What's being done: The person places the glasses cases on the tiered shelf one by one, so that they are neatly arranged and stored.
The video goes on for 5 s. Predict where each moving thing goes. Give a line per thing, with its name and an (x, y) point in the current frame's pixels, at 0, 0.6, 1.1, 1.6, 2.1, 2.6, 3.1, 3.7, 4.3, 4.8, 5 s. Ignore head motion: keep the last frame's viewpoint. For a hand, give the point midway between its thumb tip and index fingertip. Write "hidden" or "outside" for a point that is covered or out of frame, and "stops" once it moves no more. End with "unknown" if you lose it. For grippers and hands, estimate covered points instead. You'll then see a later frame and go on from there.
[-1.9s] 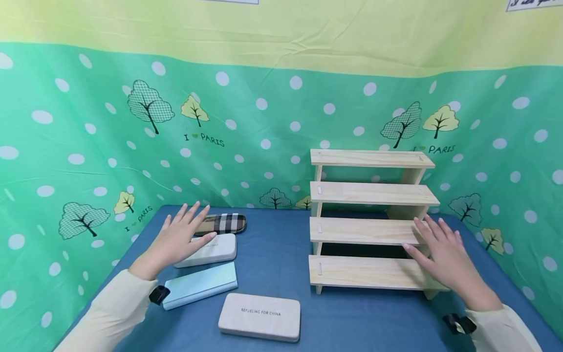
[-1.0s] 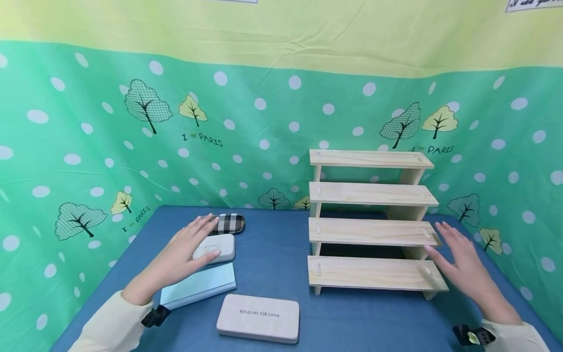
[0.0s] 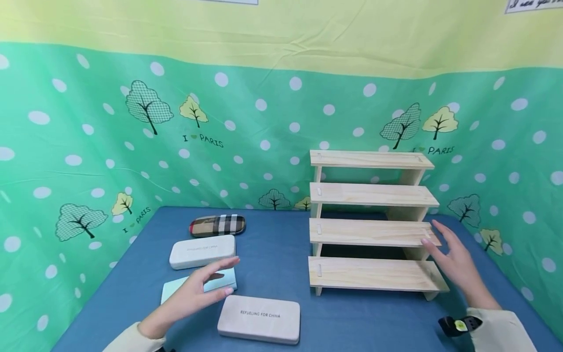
grey glasses case with printed text: (259, 319) (259, 319) (259, 319) (259, 319) (259, 319) (257, 321) (256, 318) (252, 299) (247, 265) (248, 237) (249, 225)
wooden tiered shelf: (371, 220) (371, 220) (371, 220) (372, 220) (371, 221) (371, 221) (366, 221) (357, 220) (339, 221) (328, 221) (324, 221)
left hand: (231, 275) (236, 290) (235, 303) (235, 312) (235, 317) (232, 319) (231, 317) (225, 299) (219, 265) (221, 240) (222, 229)
right hand: (430, 230) (425, 227) (426, 225) (431, 226) (434, 226) (433, 226) (426, 228) (417, 229) (396, 227) (385, 228) (380, 228)

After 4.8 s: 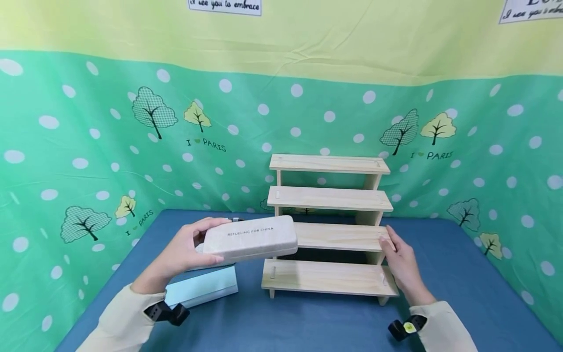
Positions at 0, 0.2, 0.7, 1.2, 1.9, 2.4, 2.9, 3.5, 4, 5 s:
grey glasses case with printed text: (250, 239) (251, 226) (256, 206) (265, 194) (278, 179) (286, 166) (292, 158) (297, 159) (301, 157) (304, 155)
wooden tiered shelf: (328, 224) (324, 224) (314, 223) (306, 222) stops
left hand: (223, 241) (225, 231) (229, 208) (238, 195) (252, 176) (262, 164) (270, 155) (277, 156) (280, 152) (279, 148)
right hand: (385, 230) (379, 230) (368, 231) (360, 230) stops

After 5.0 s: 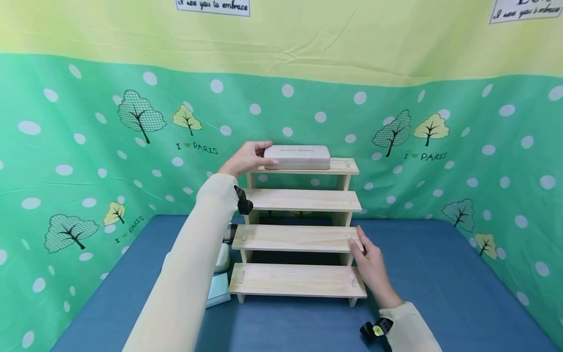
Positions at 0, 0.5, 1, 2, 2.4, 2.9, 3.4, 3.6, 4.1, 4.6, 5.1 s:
light blue glasses case: (217, 290) (217, 290) (217, 290) (217, 290) (217, 290) (217, 290) (217, 290) (217, 290) (171, 297) stops
left hand: (271, 151) (260, 151) (236, 178) (190, 257) (179, 269) (172, 278) (172, 290) (172, 294) (175, 300) stops

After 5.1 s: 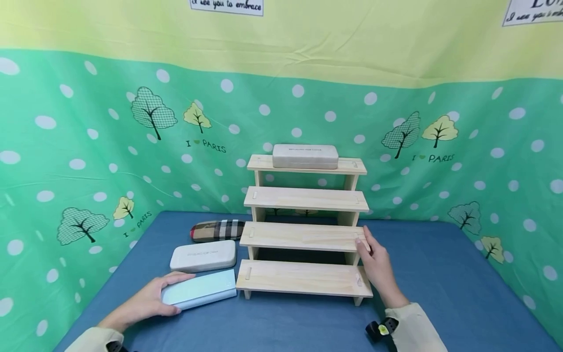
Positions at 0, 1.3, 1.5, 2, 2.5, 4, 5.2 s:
light blue glasses case: (199, 290) (191, 276) (190, 272) (189, 258) (201, 242) (261, 211) (294, 194)
left hand: (182, 295) (174, 280) (174, 275) (172, 261) (185, 244) (244, 209) (278, 191)

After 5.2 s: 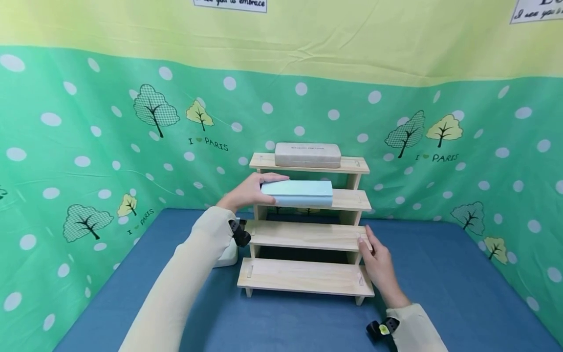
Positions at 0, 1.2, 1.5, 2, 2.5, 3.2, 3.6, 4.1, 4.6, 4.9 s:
light blue glasses case: (296, 193) (309, 192) stops
left hand: (280, 190) (293, 188) (292, 190) (283, 187) (262, 190) (221, 218) (205, 231) (186, 239) (179, 243) (176, 243)

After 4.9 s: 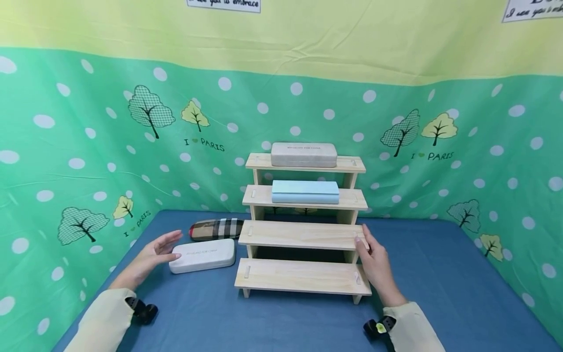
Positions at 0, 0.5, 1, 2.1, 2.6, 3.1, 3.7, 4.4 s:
white glasses case: (201, 255) (201, 255) (201, 253) (200, 255) (195, 257) (190, 250) (186, 236) (200, 237)
left hand: (173, 244) (179, 252) (182, 256) (180, 258) (176, 258) (171, 248) (168, 235) (186, 229)

